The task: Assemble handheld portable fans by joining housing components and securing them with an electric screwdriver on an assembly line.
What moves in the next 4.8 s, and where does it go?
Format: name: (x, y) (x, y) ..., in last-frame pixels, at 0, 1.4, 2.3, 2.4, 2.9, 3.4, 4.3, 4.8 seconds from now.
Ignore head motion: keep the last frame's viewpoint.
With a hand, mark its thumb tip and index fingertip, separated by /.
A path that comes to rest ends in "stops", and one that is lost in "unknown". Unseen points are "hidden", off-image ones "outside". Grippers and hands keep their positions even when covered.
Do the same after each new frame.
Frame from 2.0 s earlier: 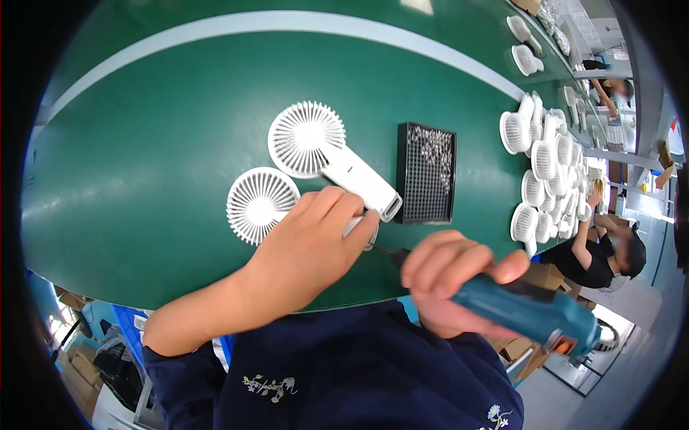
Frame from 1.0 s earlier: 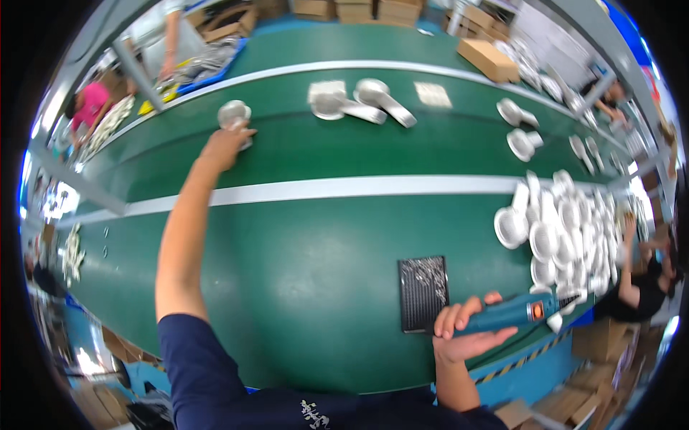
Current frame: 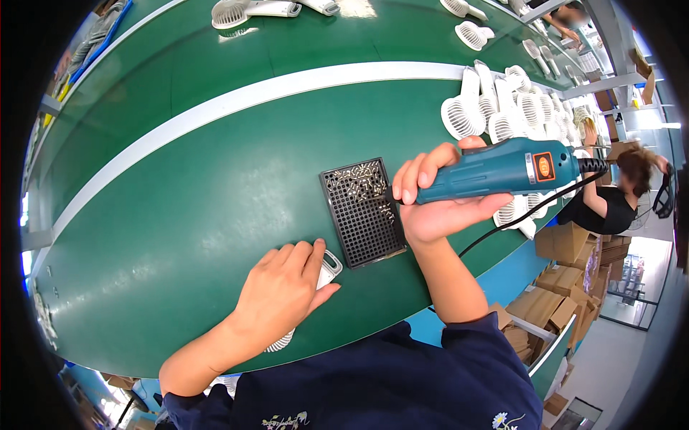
teal electric screwdriver: (490, 172) (506, 294) (435, 269) (437, 270) (494, 221) (517, 237) (507, 256) (483, 306)
white handheld fan: (299, 296) (292, 292) (290, 284) (289, 283) (289, 283) (287, 281) (278, 281) (282, 277)
left hand: (329, 286)/(318, 243) (347, 276)/(349, 245) (317, 290)/(309, 265) (315, 290)/(309, 265) (316, 289)/(318, 260) (311, 289)/(316, 259) (340, 294)/(339, 276) (322, 289)/(323, 248)
right hand: (521, 208)/(462, 132) (522, 339)/(474, 248) (473, 319)/(371, 213) (473, 319)/(368, 224) (533, 260)/(472, 170) (546, 280)/(508, 185) (561, 273)/(511, 189) (515, 344)/(455, 261)

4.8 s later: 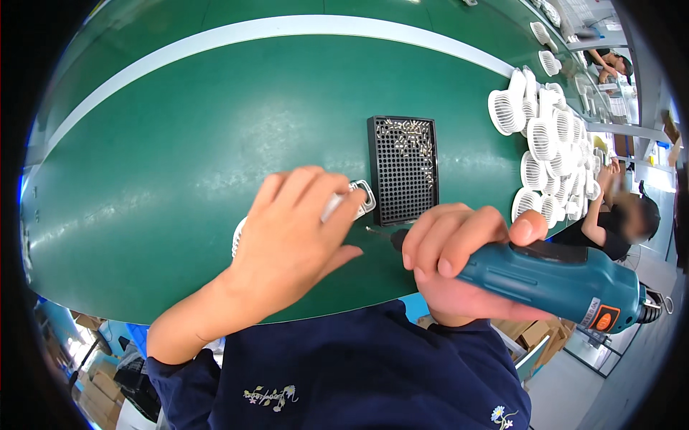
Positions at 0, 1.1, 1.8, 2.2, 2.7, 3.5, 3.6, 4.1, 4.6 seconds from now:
teal electric screwdriver: (538, 279) (529, 223) (515, 270) (517, 276) (525, 234) (526, 226) (519, 204) (509, 199) (500, 186)
white handheld fan: (301, 220) (296, 232) (300, 217) (301, 211) outside outside stops
left hand: (342, 243)/(360, 195) (317, 250)/(324, 209) (316, 233)/(329, 193) (315, 228)/(329, 187) (355, 14)/outside unknown
right hand: (551, 326)/(529, 226) (550, 255)/(525, 180) (517, 327)/(493, 217) (516, 323)/(483, 222) (538, 264)/(520, 191) (546, 247)/(516, 186) (546, 224)/(512, 160) (533, 214)/(498, 152) (522, 190)/(488, 152)

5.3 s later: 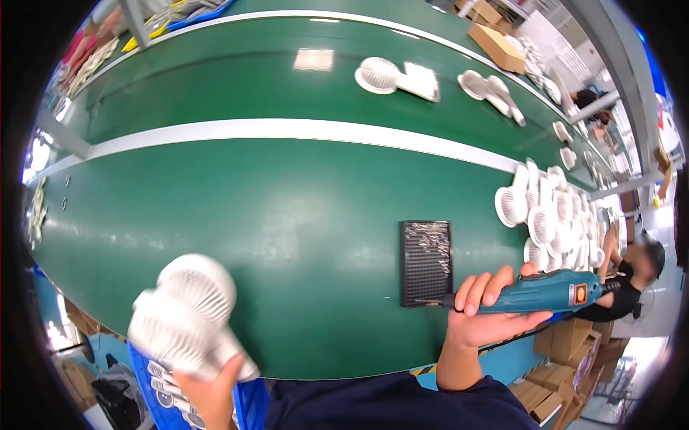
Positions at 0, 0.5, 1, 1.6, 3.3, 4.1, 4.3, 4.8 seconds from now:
teal electric screwdriver: (527, 295) (511, 310) (504, 295) (513, 317) (471, 346) (532, 250) (530, 249) (544, 275)
white handheld fan: (207, 306) (348, 246) (348, 246) (348, 246) (360, 240) stops
white handheld fan: (179, 346) (300, 267) (284, 264) (299, 257) stops
left hand: (237, 357)/(197, 333) (312, 284)/(304, 279) (299, 308)/(263, 270) (364, 340)/(364, 332) (345, 316)/(362, 280) unknown
right hand: (551, 316)/(528, 263) (517, 346)/(492, 279) (523, 326)/(489, 265) (532, 347)/(495, 295) (476, 377)/(443, 311) (551, 284)/(525, 211) (549, 282)/(522, 209) (573, 312)/(551, 229)

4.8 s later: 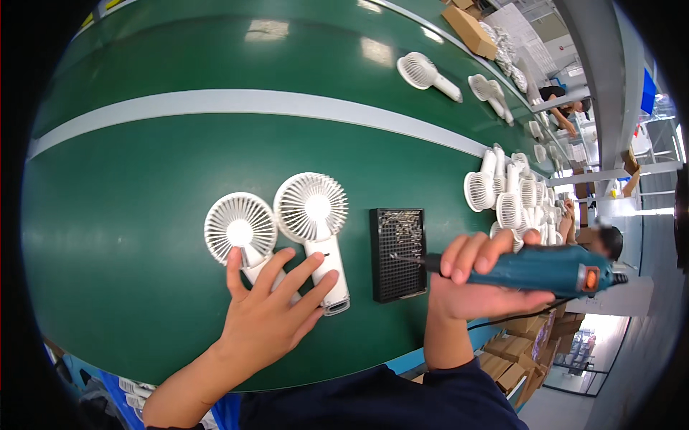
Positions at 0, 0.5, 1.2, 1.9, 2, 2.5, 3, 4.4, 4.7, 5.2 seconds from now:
teal electric screwdriver: (525, 270) (470, 365) (483, 355) (488, 342) (483, 338) (458, 377) (438, 386) (484, 362) (481, 332) (476, 334)
left hand: (312, 311)/(330, 280) (317, 311)/(330, 278) (321, 319)/(330, 284) (320, 331)/(308, 326) (321, 335)/(307, 330) (280, 317)/(278, 301) (286, 313)/(282, 301) (324, 329)/(315, 313) (316, 328)/(311, 318) (314, 337)/(315, 308)
right hand: (553, 305)/(536, 226) (489, 394)/(456, 327) (507, 386)/(475, 322) (521, 365)/(486, 305) (522, 360)/(467, 303) (484, 407)/(439, 342) (446, 413)/(398, 348) (513, 387)/(479, 335) (520, 353)/(475, 299) (505, 359)/(467, 303)

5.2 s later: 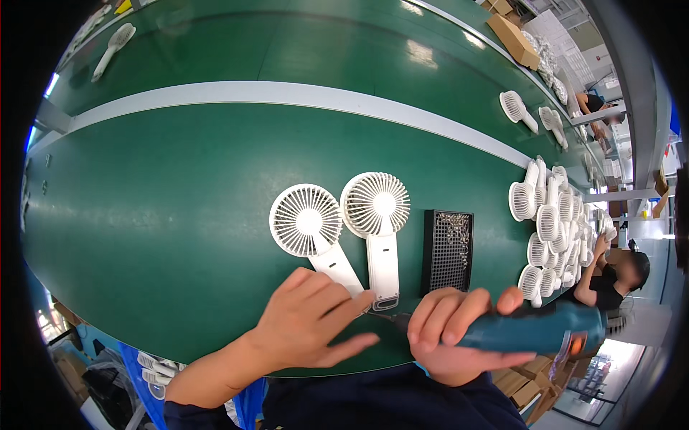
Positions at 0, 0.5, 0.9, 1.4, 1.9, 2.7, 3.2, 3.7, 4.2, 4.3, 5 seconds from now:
teal electric screwdriver: (515, 330) (471, 387) (476, 380) (525, 301) (523, 291) (508, 301) (498, 308) (507, 333) (507, 321) (515, 320) (560, 276)
white handheld fan: (380, 233) (380, 233) (380, 233) (378, 220) (419, 25) stops
white handheld fan: (322, 249) (333, 247) (340, 243) (329, 225) (383, 17) stops
white handheld fan: (114, 48) (114, 48) (114, 48) (114, 48) (114, 48) (205, 184) (284, 252) (284, 252) (284, 252) (284, 252) (360, 245)
white handheld fan: hidden hidden hidden hidden hidden hidden (152, 375) (131, 393) (213, 251) (227, 248) (308, 283)
left hand: (362, 327)/(369, 299) (342, 298)/(352, 279) (347, 295)/(354, 275) (389, 294)/(403, 255) (272, 50)/(267, 18) (260, 217)/(230, 199) (159, 362)/(147, 368) (133, 387)/(122, 397) (245, 303)/(220, 258) (233, 302)/(217, 259) (347, 316)/(380, 281)
right hand: (536, 356)/(511, 300) (479, 416)/(451, 349) (480, 405)/(463, 345) (541, 316)/(527, 270) (531, 315)/(523, 261) (530, 317)/(503, 269) (525, 321)/(490, 296) (528, 347)/(499, 307) (521, 333)/(494, 300) (526, 333)/(500, 299) (560, 307)/(555, 242)

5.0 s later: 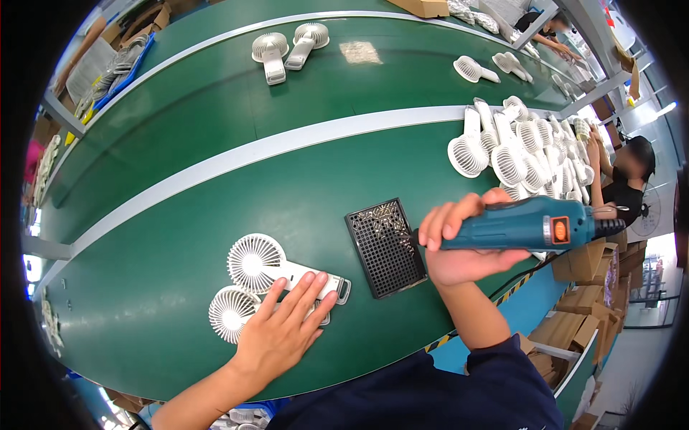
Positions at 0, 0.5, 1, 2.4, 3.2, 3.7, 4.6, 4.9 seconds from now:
teal electric screwdriver: (515, 227) (505, 227) (501, 273) (451, 257) (485, 220) (467, 263) (459, 330) (455, 335)
left hand: (318, 334)/(330, 294) (333, 325)/(321, 267) (352, 317)/(352, 302) (338, 292)/(335, 280) (342, 283)/(339, 262) (348, 293)/(341, 285) (342, 294)/(341, 275) (342, 295)/(342, 272)
right hand: (534, 262)/(488, 190) (533, 259)/(488, 189) (544, 290)/(485, 231) (470, 310)/(391, 225) (531, 252)/(454, 172) (516, 307)/(419, 231) (456, 362)/(409, 286) (450, 368)/(410, 289)

